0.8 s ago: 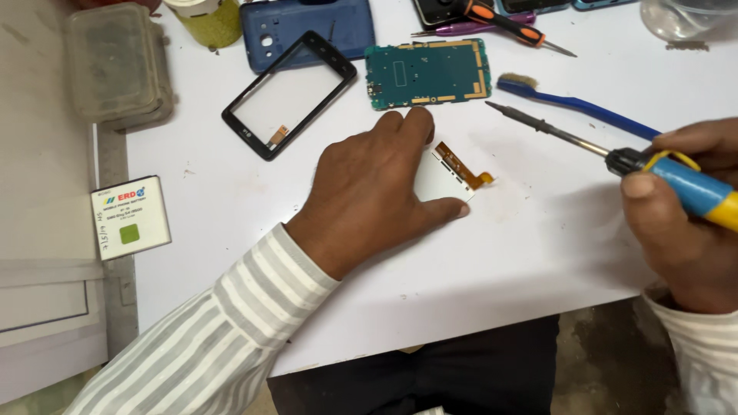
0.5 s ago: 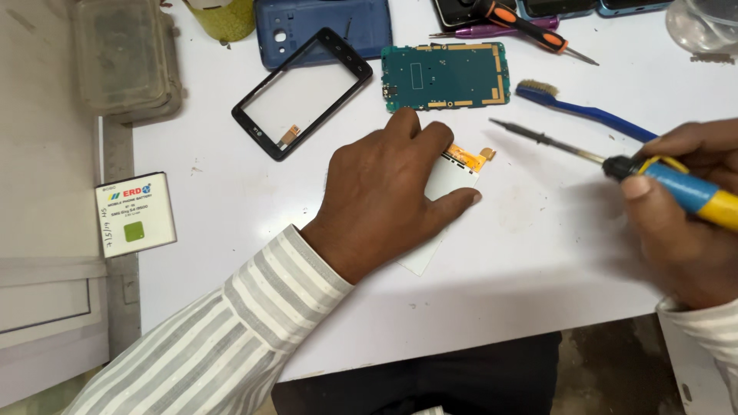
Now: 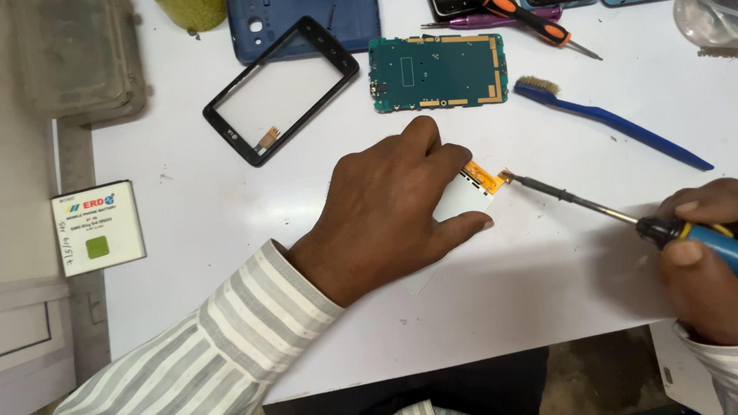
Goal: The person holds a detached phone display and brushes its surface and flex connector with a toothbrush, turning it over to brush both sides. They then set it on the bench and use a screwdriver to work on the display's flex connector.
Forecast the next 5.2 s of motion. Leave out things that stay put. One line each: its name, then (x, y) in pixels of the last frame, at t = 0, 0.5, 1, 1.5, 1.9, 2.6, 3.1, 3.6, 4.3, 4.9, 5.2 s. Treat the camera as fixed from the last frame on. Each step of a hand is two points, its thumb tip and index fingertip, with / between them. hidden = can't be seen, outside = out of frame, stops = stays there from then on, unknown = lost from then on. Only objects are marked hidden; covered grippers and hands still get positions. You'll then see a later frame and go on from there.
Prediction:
blue and yellow soldering iron: (648, 227) (645, 240) (635, 246) (628, 245) (626, 245) (628, 246) (628, 245) (628, 246) (628, 247) (629, 247) (656, 232)
left hand: (480, 229)/(459, 162) (480, 226)/(471, 182) (479, 227)/(472, 179) stops
right hand: (665, 240)/(686, 226) (661, 258)/(679, 238) (644, 260)/(671, 242) (636, 258)/(663, 238) (633, 261)/(660, 234) (637, 259)/(660, 229) (637, 258)/(660, 230) (637, 260)/(660, 231) (637, 260)/(663, 236) (643, 262)/(668, 242) (681, 233)/(689, 230)

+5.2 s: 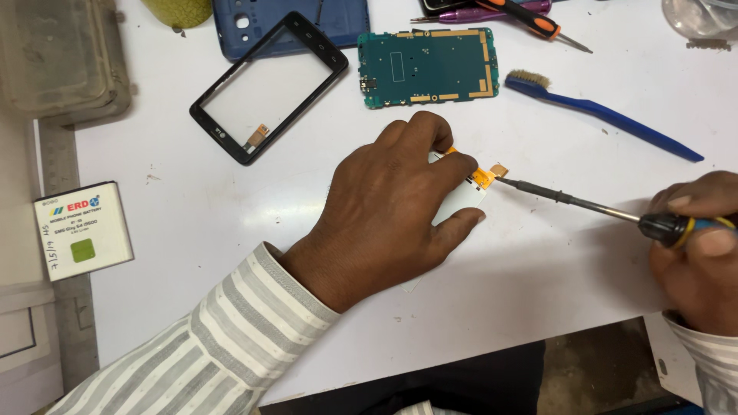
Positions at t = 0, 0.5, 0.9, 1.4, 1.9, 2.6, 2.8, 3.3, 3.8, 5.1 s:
blue and yellow soldering iron: (646, 222) (654, 193) (641, 213) (635, 229) (631, 237) stops
left hand: (472, 222)/(466, 170) (472, 224)/(459, 130) (465, 220)/(453, 114) (468, 226)/(474, 114) (465, 223)/(465, 178) stops
right hand: (670, 223)/(678, 220) (684, 224)/(693, 203) (660, 222)/(672, 214) (672, 240)/(692, 225) (665, 249)/(686, 241) (656, 243)/(680, 240) stops

